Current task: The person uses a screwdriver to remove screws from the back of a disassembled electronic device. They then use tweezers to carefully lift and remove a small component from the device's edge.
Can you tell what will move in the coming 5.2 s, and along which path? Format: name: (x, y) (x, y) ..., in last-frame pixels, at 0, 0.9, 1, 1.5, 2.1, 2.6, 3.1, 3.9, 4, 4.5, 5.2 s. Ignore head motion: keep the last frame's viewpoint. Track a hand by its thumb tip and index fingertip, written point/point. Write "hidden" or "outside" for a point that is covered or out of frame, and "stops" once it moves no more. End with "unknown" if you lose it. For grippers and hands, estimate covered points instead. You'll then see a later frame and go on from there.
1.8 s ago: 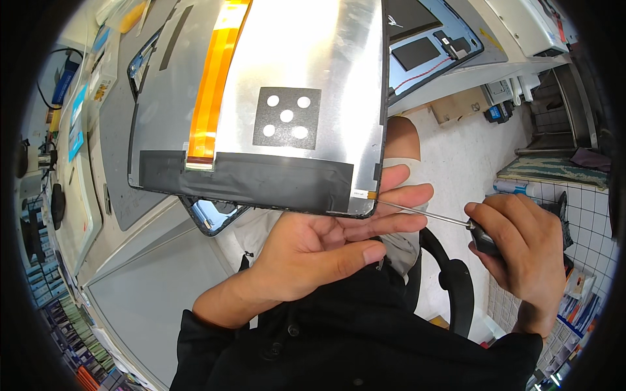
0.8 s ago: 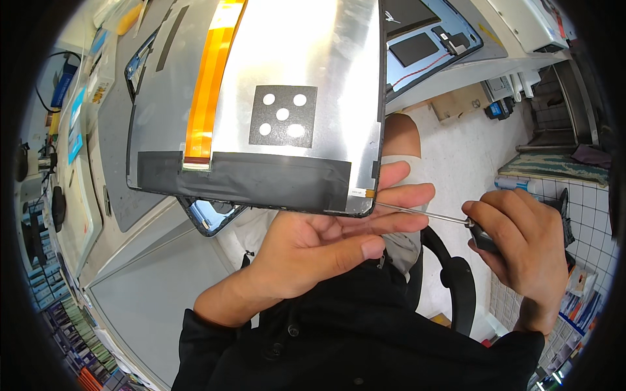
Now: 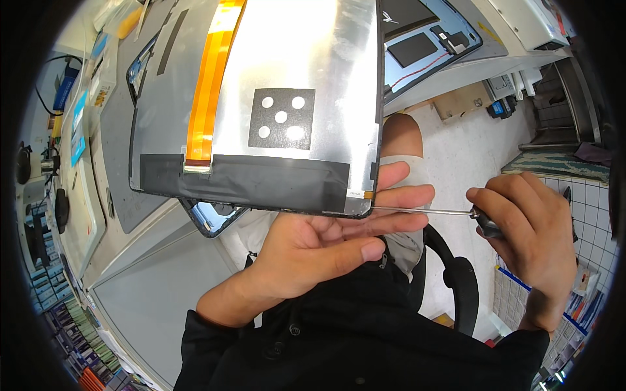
silver tablet display panel with orange ribbon cable: (257, 69) (258, 69) (257, 68) (258, 69) (258, 69) (258, 69) (258, 68) (259, 69) (258, 70) (260, 68) (266, 52)
black electric screwdriver: (510, 226) (510, 226) (510, 225) (510, 224) (509, 222) (510, 222) (510, 218) (510, 214) (509, 213) (513, 223) outside
left hand: (378, 247)/(390, 158) (380, 247)/(391, 157) (379, 246)/(390, 157) (378, 245)/(390, 158) (380, 248)/(391, 159) (379, 248)/(390, 157) (378, 245)/(390, 158) (379, 243)/(391, 158) (379, 244)/(390, 157) (370, 250)/(394, 166) (324, 241)/(354, 179)
right hand: (485, 230)/(479, 191) (492, 229)/(484, 193) (491, 228)/(484, 193) (490, 226)/(482, 195) (490, 226)/(482, 190) (492, 227)/(483, 185) (493, 222)/(483, 187) (489, 219)/(482, 187) (491, 220)/(482, 187) (487, 232)/(487, 183) outside

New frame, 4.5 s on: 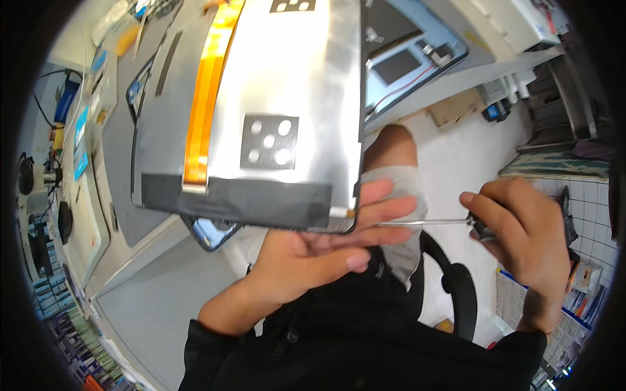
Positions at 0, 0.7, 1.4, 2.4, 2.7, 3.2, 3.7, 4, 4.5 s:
silver tablet display panel with orange ribbon cable: (250, 90) (255, 75) (249, 84) stops
black electric screwdriver: (504, 228) outside (490, 20) stops
left hand: (361, 260)/(382, 179) (314, 253)/(344, 193) (302, 256)/(330, 182) (302, 264)/(329, 179) (303, 263)/(332, 179) (302, 260)/(335, 175) (327, 244)/(338, 162) (334, 247)/(339, 164) (333, 248)/(332, 162)
right hand: (479, 238)/(475, 190) outside (392, 227)/(377, 219) (378, 217)/(365, 223) (374, 214)/(380, 223) (385, 210)/(370, 217) (372, 209)/(370, 209) (378, 220)/(392, 215) (390, 237)/(380, 229)

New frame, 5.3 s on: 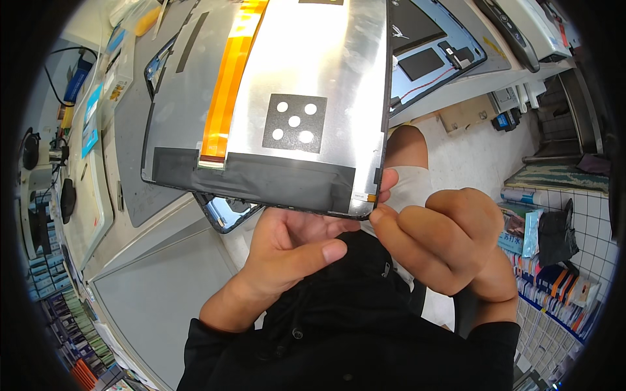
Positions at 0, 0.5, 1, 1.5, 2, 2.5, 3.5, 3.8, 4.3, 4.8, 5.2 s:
left hand: (351, 243)/(353, 151) (343, 245)/(351, 155) (341, 242)/(351, 152) (340, 243)/(350, 152) (327, 246)/(353, 171) (316, 260)/(355, 188) (307, 253)/(344, 189) (314, 241)/(349, 183) (315, 243)/(349, 181) (312, 248)/(347, 182) (305, 256)/(346, 187)
right hand: (397, 220)/(374, 217) (394, 210)/(387, 211) (395, 212)/(390, 202) (403, 217)/(389, 207) (397, 205)/(376, 215) (386, 199)/(386, 199) (389, 218)/(389, 209) (387, 232)/(391, 221) (400, 219)/(411, 207) (388, 207)/(407, 204) (397, 208)/(414, 195)

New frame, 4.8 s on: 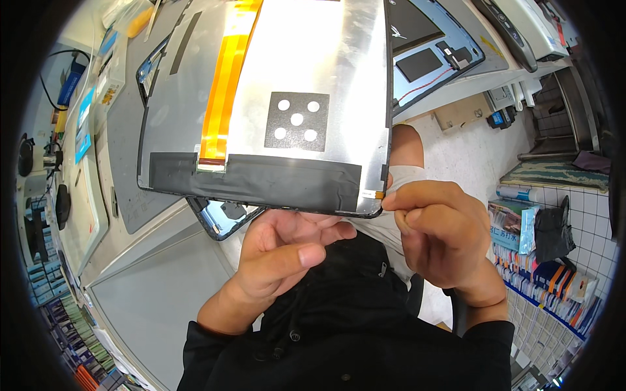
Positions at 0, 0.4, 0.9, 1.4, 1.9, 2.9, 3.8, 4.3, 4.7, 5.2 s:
left hand: (309, 254)/(344, 185) (302, 263)/(343, 192) (310, 248)/(332, 165) (312, 253)/(331, 162) (311, 253)/(340, 168) (302, 251)/(341, 175) (281, 255)/(330, 192) (329, 219)/(340, 169) (331, 217)/(358, 175) (333, 216)/(343, 162)
right hand: (386, 211)/(405, 209) (394, 211)/(412, 199) (399, 217)/(396, 212) (405, 214)/(384, 208) (403, 209)/(396, 212) (398, 209)/(409, 203) (403, 187)/(391, 185) (401, 147)/(403, 133) (406, 173)/(404, 146) (407, 170)/(405, 141)

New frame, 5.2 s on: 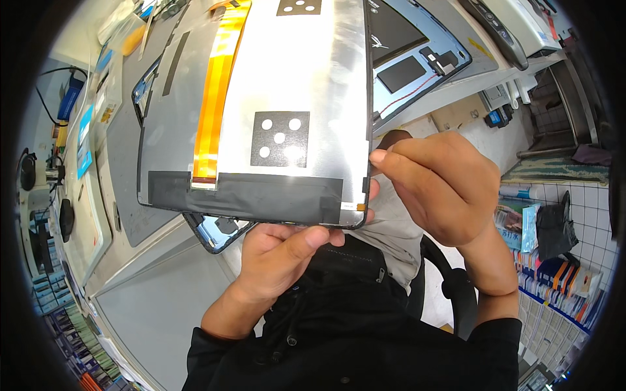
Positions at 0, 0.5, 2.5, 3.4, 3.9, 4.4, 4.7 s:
left hand: (322, 227)/(334, 173) (321, 227)/(336, 174) (316, 224)/(335, 177) (305, 228)/(335, 201) (306, 226)/(336, 193) (309, 230)/(337, 200) (306, 227)/(338, 198)
right hand: (395, 180)/(391, 152) (399, 175)/(385, 160) (394, 177)/(382, 164) (392, 188)/(379, 177) (396, 191)/(381, 179) (395, 196)/(384, 185) (396, 193)/(385, 179)

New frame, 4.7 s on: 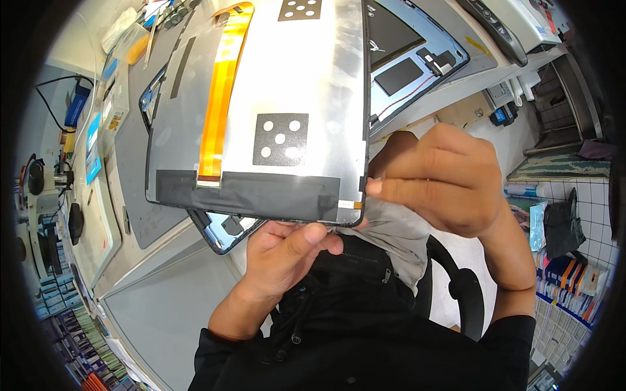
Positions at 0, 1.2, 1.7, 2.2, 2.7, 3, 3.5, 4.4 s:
left hand: (308, 228)/(339, 200) (310, 231)/(343, 204) (318, 226)/(343, 196) (322, 222)/(344, 186) (315, 226)/(347, 197) (318, 223)/(344, 193) (318, 223)/(347, 192) (316, 226)/(346, 199)
right hand: (395, 194)/(383, 181) (394, 192)/(382, 178) (397, 195)/(387, 173) (384, 205)/(382, 198) (393, 186)/(385, 159) (399, 203)/(387, 178) (398, 206)/(385, 181) (403, 190)/(390, 169)

